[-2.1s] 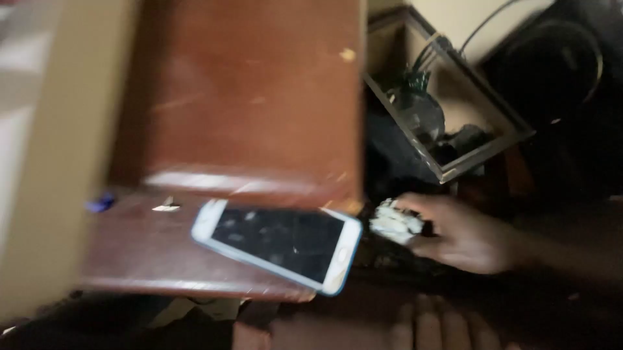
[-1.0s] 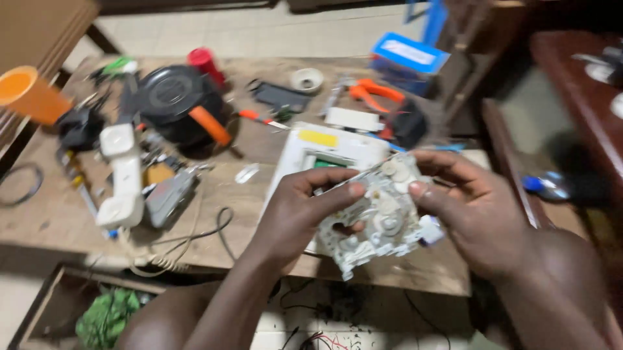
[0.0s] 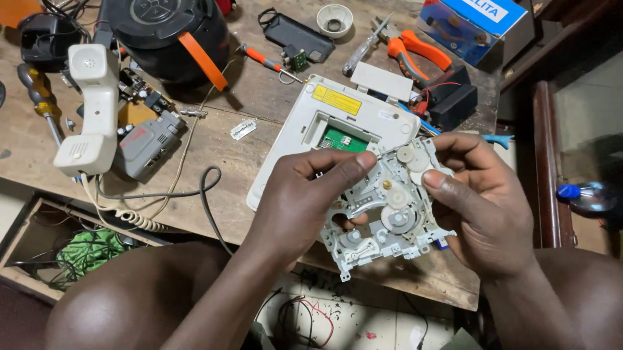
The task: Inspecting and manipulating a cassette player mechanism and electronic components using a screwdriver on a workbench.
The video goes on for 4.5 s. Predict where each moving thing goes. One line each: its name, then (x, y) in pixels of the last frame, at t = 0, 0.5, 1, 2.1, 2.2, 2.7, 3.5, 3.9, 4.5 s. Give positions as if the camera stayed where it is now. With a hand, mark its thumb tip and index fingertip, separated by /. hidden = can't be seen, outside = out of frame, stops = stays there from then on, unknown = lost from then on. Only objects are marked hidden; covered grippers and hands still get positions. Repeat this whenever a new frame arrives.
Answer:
gray cassette mechanism with white gears: (386, 206) (389, 192) (375, 183) (382, 183) (382, 185) (380, 194) (386, 200) (383, 197) (382, 191)
left hand: (365, 164)/(374, 170) (354, 153)/(366, 145) (372, 179)/(355, 149) (369, 173)/(361, 145) (363, 166)/(364, 142) (360, 168)/(357, 151) (367, 176)/(372, 160) (362, 170)/(365, 156) (336, 145)/(363, 147)
right hand: (434, 180)/(432, 144) (453, 165)/(448, 135) (432, 170)/(435, 140) (423, 173)/(442, 134) (425, 173)/(445, 138) (443, 154)/(449, 153) (445, 150)/(445, 161) (447, 156)/(449, 155) (438, 176)/(448, 143)

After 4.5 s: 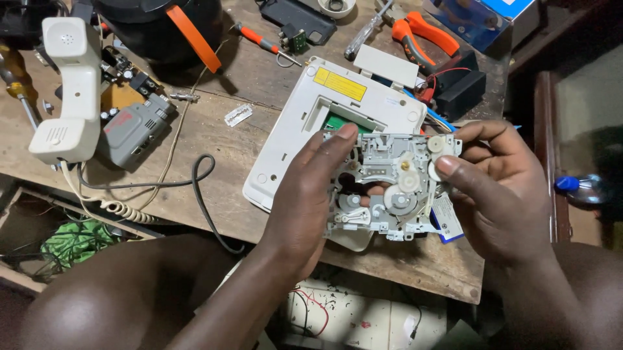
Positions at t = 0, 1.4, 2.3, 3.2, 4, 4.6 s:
gray cassette mechanism with white gears: (389, 186) (409, 199) (400, 194) (404, 174) (408, 173) (414, 164)
left hand: (344, 135)/(371, 138) (375, 152)/(392, 173) (348, 139)/(376, 137) (364, 166)/(364, 130) (361, 148)/(370, 133) (378, 152)/(379, 119)
right hand: (448, 170)/(459, 135) (472, 144)/(481, 154) (465, 153)/(472, 148) (468, 157)/(474, 130) (475, 158)/(480, 128) (466, 179)/(472, 131)

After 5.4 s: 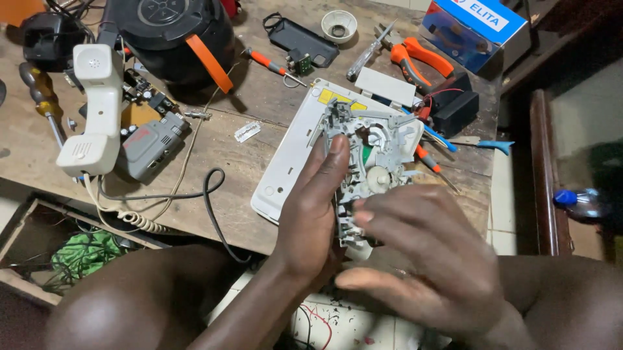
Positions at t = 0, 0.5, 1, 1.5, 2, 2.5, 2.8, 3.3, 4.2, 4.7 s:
gray cassette mechanism with white gears: (370, 170) (383, 194) (387, 198) (387, 199) (387, 200) (388, 199) (382, 196) (400, 198) (395, 199) (392, 200)
left hand: (338, 148)/(368, 132) (347, 165)/(365, 147) (354, 161)/(368, 156) (373, 164)/(403, 142) (376, 167)/(400, 133) (377, 164)/(403, 136) (362, 161)/(371, 148) (369, 159)/(384, 157) (351, 156)/(390, 153) (367, 164)/(382, 155)
right hand: (341, 283)/(361, 221) (384, 222)/(395, 140) (376, 226)/(391, 152) (378, 221)/(408, 141) (381, 224)/(408, 153) (380, 216)/(407, 158) (375, 220)/(395, 146) (400, 189)/(436, 125) (400, 188)/(419, 150) (394, 188)/(396, 180)

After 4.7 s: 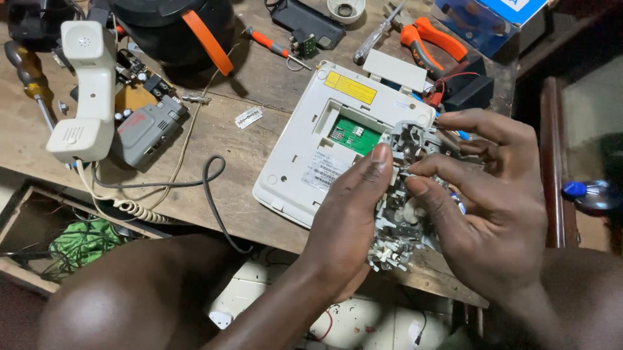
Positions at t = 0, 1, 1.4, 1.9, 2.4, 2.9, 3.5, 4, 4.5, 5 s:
gray cassette mechanism with white gears: (406, 196) (415, 183) (412, 183) (400, 165) (408, 179) (409, 181) (414, 185) (411, 165) (421, 161) (427, 166)
left hand: (381, 158)/(394, 147) (408, 214)/(425, 126) (409, 214)/(421, 123) (375, 181)/(386, 116) (381, 146)/(393, 155) (388, 150)/(394, 160) (395, 156)/(389, 172) (407, 153)/(408, 131) (438, 182)/(415, 135) (449, 205)/(418, 140)
right hand: (408, 184)/(411, 175) (418, 176)/(427, 150) (419, 172)/(424, 149) (463, 155)/(486, 104) (462, 156)/(441, 138) (440, 166)/(422, 148) (438, 177)/(417, 156) (450, 166)/(490, 109) (445, 158)/(447, 144) (449, 158)/(453, 145)

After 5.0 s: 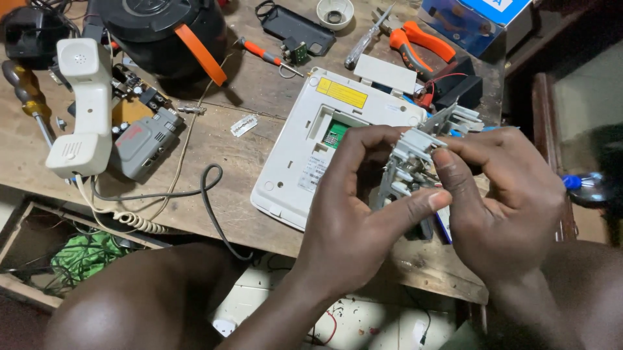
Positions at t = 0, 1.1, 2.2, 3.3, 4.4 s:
gray cassette mechanism with white gears: (419, 165) (416, 165) (421, 168) (417, 171) (393, 164)
left hand: (440, 204)/(408, 140) (411, 191)/(393, 134) (417, 198)/(399, 140) (417, 198)/(402, 144) (384, 170)/(367, 128)
right hand: (441, 157)/(444, 144) (444, 167)/(460, 128) (450, 169)/(452, 126) (447, 167)/(454, 133) (517, 147)/(511, 129)

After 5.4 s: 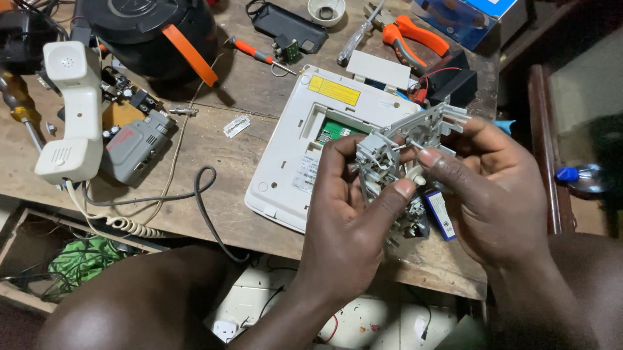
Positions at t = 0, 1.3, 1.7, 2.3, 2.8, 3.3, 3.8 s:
gray cassette mechanism with white gears: (404, 165) (395, 169) (391, 169) (390, 170) (371, 164) (393, 169) (395, 170)
left hand: (403, 191)/(387, 141) (411, 192)/(371, 149) (402, 184)/(366, 151) (400, 181)/(366, 153) (367, 164)/(342, 137) (395, 187)/(365, 135) (397, 188)/(382, 138)
right hand: (430, 162)/(431, 121) (430, 166)/(428, 143) (414, 170)/(415, 133) (415, 164)/(415, 136) (485, 162)/(478, 138) (411, 159)/(417, 122) (416, 160)/(420, 124)

